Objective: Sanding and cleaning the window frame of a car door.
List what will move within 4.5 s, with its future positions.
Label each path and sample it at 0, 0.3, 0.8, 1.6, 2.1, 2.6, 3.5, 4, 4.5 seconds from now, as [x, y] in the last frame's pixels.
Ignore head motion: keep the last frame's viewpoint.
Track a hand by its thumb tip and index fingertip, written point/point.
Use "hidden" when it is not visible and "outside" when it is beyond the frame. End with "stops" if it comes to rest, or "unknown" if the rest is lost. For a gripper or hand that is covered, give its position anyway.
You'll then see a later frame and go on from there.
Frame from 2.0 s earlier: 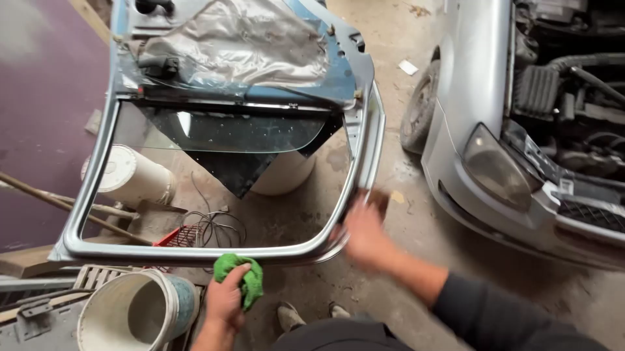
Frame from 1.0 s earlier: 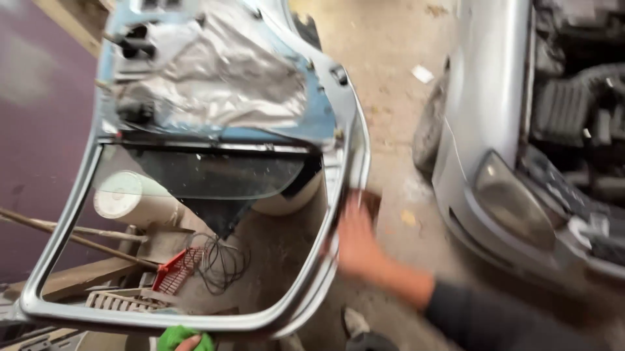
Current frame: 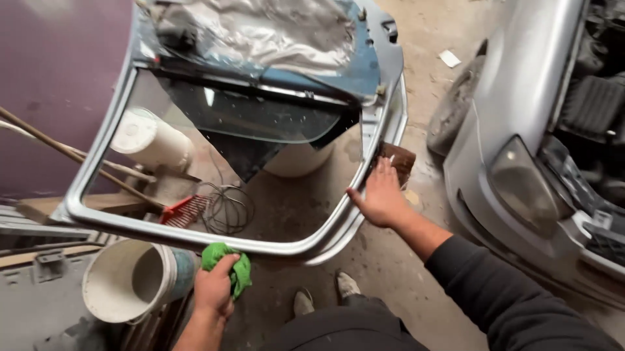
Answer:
brown sandpaper piece: [394, 163] [374, 201] [363, 234] [365, 221] [395, 138] [403, 110] [363, 219] [337, 242] [292, 263]
left hand: [231, 258]/[233, 256] [233, 258]/[234, 257] [238, 255]/[238, 248] [235, 252]/[235, 250] [233, 259]/[232, 253] [227, 262]/[226, 257] [243, 250]/[231, 248] [249, 254]/[237, 253] [250, 252]/[238, 250]
right hand: [348, 189]/[374, 160] [326, 229]/[349, 194] [297, 261]/[339, 225] [310, 255]/[342, 216] [366, 161]/[390, 140] [375, 135]/[395, 121] [358, 254]/[342, 235] [341, 261]/[325, 251] [287, 285]/[275, 271]

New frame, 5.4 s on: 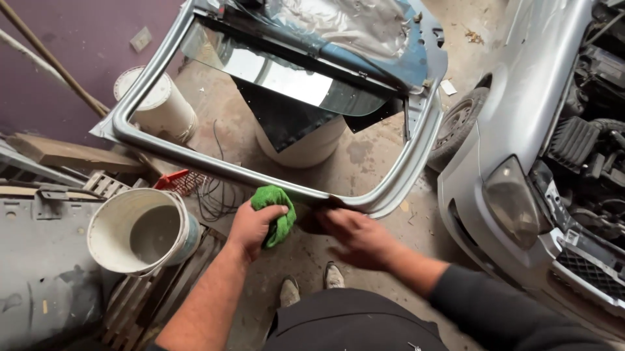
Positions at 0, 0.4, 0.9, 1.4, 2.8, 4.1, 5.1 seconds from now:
green cloth: [274, 211] [272, 210] [269, 216] [264, 218] [276, 216] [279, 213] [261, 221]
brown sandpaper piece: [320, 215] [326, 215] [389, 211] [434, 142] [375, 209] [335, 205] [403, 167]
left hand: [292, 209]/[282, 204] [292, 203]/[278, 199] [285, 210]/[272, 205] [272, 213]/[267, 210] [298, 212]/[283, 210] [294, 209]/[281, 208] [266, 213]/[265, 212]
right hand: [328, 247]/[324, 223] [345, 259]/[327, 210] [407, 241]/[374, 208] [419, 161]/[420, 146] [378, 220]/[359, 199] [325, 232]/[313, 200] [387, 185]/[392, 146]

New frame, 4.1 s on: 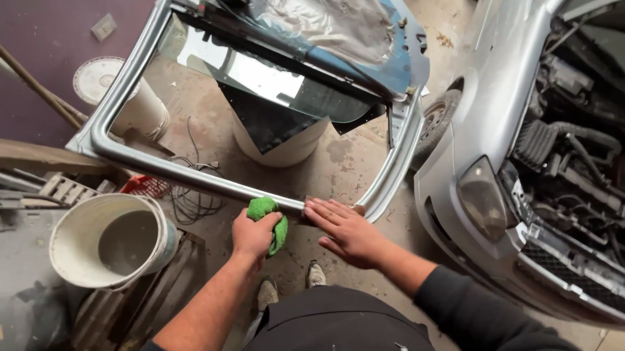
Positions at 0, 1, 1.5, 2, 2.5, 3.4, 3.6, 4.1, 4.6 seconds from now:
green cloth: [268, 220] [250, 229] [252, 228] [251, 231] [265, 227] [270, 218] [272, 217] [269, 222] [264, 223]
brown sandpaper piece: [328, 212] [389, 170] [394, 158] [403, 139] [387, 179] [334, 219] [356, 202] [388, 171] [360, 219]
left hand: [284, 215]/[269, 215] [254, 221]/[252, 219] [256, 219]/[258, 221] [256, 222]/[252, 222] [269, 218]/[265, 213] [280, 212]/[271, 212] [281, 211]/[270, 211] [282, 216]/[270, 214] [270, 214]/[262, 212]
right hand: [319, 240]/[306, 208] [374, 187]/[379, 149] [375, 148]/[392, 141] [379, 134]/[402, 127] [359, 174]/[385, 163] [312, 216]/[348, 216] [337, 218]/[340, 200] [380, 175]/[383, 160] [350, 231]/[367, 205]

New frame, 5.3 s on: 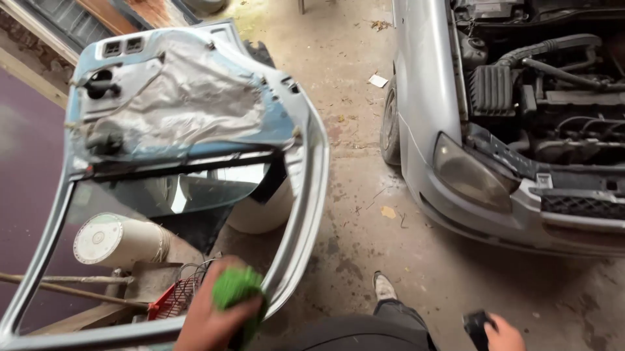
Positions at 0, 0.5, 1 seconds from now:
green cloth: [239, 292] [318, 139] [312, 199]
brown sandpaper piece: [478, 328] [478, 298] [479, 273]
left hand: [257, 303]/[250, 268] [328, 150]/[322, 138] [324, 212]/[321, 194]

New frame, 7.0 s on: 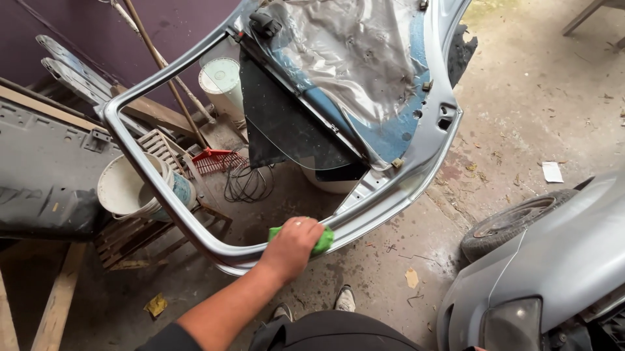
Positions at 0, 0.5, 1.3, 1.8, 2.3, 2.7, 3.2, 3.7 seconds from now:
green cloth: [307, 237] [313, 232] [183, 243] [197, 248] [196, 246] [237, 253] [372, 197] [265, 259]
brown sandpaper piece: hidden hidden [423, 279] [364, 224] [359, 232] [350, 228] [460, 290] [459, 321]
left hand: [316, 238]/[323, 231] [329, 230]/[332, 226] [187, 248]/[200, 237] [191, 254]/[207, 238] [193, 261]/[206, 243] [222, 269]/[246, 245] [380, 201]/[397, 186] [256, 274]/[281, 262]

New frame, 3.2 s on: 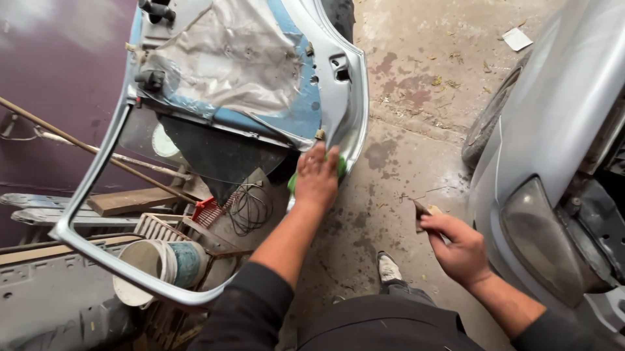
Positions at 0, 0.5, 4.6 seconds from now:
green cloth: [318, 173] [252, 279] [150, 325]
brown sandpaper piece: [425, 214] [455, 237] [269, 309]
left hand: [328, 172]/[333, 151] [254, 296]/[267, 275] [145, 322]/[155, 308]
right hand: [429, 226]/[420, 225] [468, 254]/[460, 246] [270, 315]/[276, 295]

